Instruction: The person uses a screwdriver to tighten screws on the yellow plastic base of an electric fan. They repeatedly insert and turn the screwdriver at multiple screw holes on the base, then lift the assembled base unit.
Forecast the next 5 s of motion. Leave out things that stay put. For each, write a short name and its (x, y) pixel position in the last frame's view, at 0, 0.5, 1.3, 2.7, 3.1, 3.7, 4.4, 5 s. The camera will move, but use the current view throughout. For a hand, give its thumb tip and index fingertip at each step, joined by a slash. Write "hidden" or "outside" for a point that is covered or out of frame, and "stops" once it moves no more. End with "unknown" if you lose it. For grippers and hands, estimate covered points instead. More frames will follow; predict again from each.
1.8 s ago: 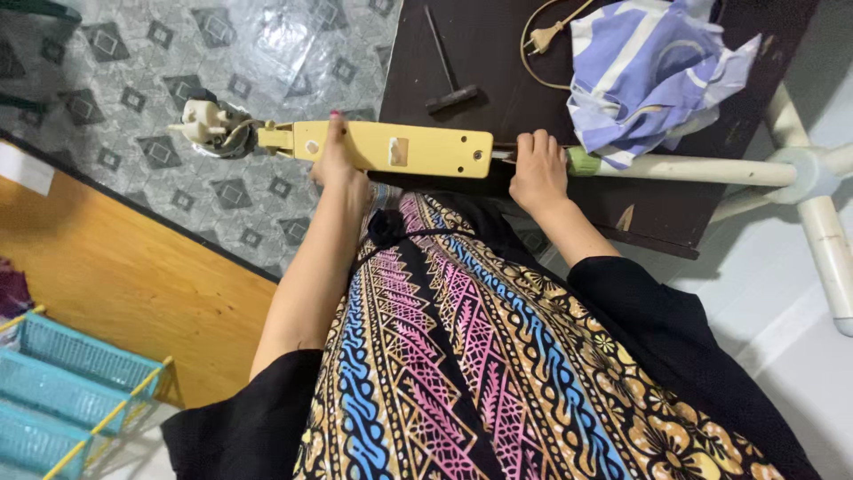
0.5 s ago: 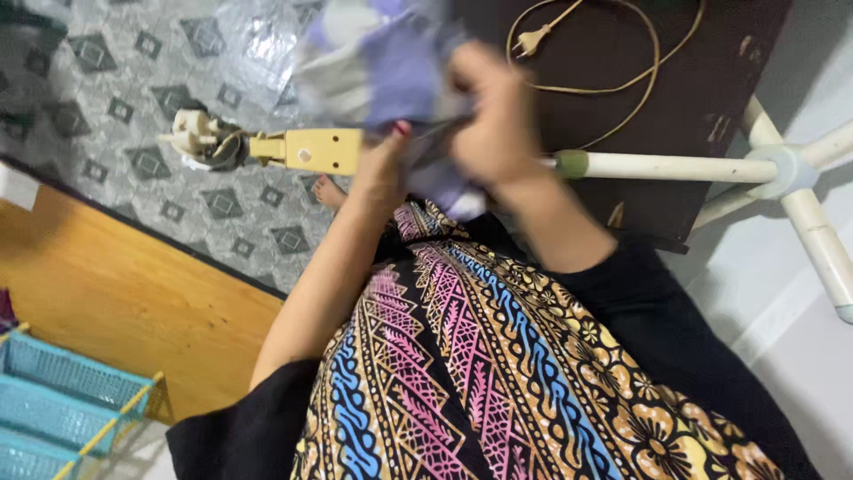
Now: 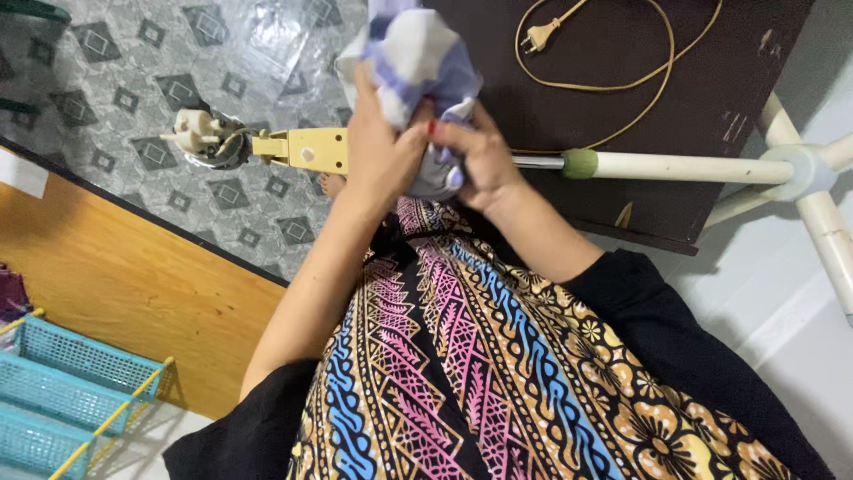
purple and white cloth: (420, 73) (385, 75) (330, 77) stops
yellow and white fan stand: (533, 163) (533, 163) (457, 161) (416, 187) stops
beige power cord with plug: (613, 83) (613, 83) (613, 83) (458, 113) (603, 164) (470, 194) (521, 210) (544, 185)
left hand: (422, 110)/(400, 75) (392, 134)/(388, 118) (436, 165)/(441, 131) (424, 175)/(395, 153) unknown

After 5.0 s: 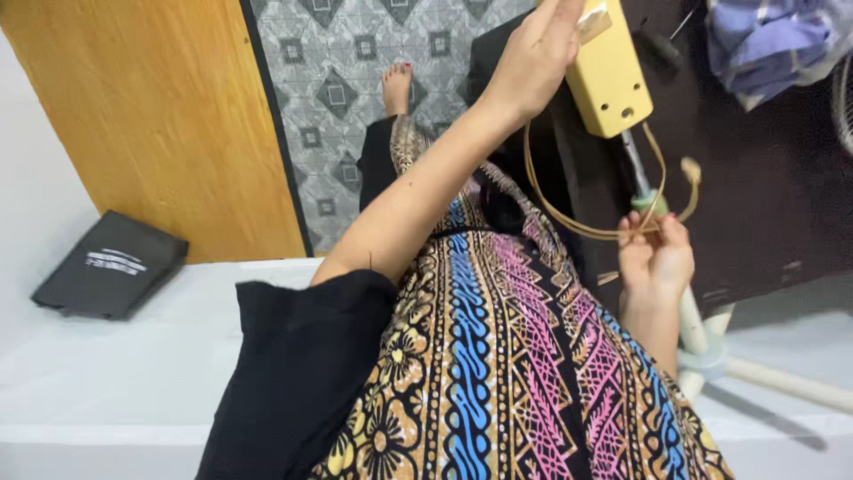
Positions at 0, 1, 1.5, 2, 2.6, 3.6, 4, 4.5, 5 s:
yellow and white fan stand: (616, 100) (616, 100) (616, 100) (616, 100) (616, 100) (525, 87) (519, 95) (496, 71) (495, 68)
beige power cord with plug: (573, 224) (571, 161) (506, 98) (366, 108) outside outside outside outside outside
left hand: outside/(595, 8) outside outside (537, 132)/(503, 104) outside outside outside outside outside
right hand: (672, 222)/(663, 218) (575, 171)/(591, 167) (619, 131)/(624, 134) (529, 112)/(597, 58) (549, 24)/(553, 54) (563, 179)/(586, 153) (547, 182)/(577, 154) (548, 188)/(563, 168) (555, 201)/(570, 182)

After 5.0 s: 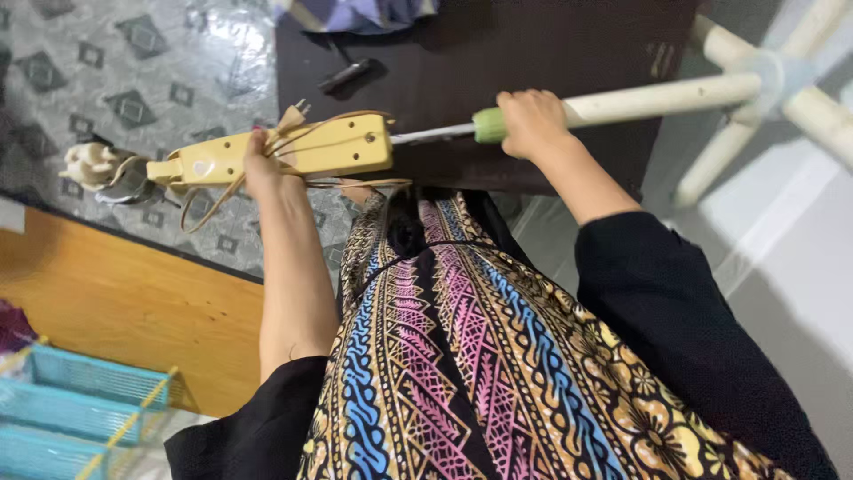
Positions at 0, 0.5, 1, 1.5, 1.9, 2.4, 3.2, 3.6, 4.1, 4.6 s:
yellow and white fan stand: (363, 143) (284, 169) (78, 361) outside outside outside outside outside outside outside
beige power cord with plug: (277, 149) (269, 208) (179, 349) outside outside outside outside outside outside outside
left hand: (256, 134)/(261, 133) (252, 189)/(227, 179) (147, 349)/(103, 311) outside outside outside outside outside outside outside
right hand: (516, 139)/(508, 115) (510, 142)/(508, 124) (373, 242)/(380, 239) outside outside outside outside outside outside outside

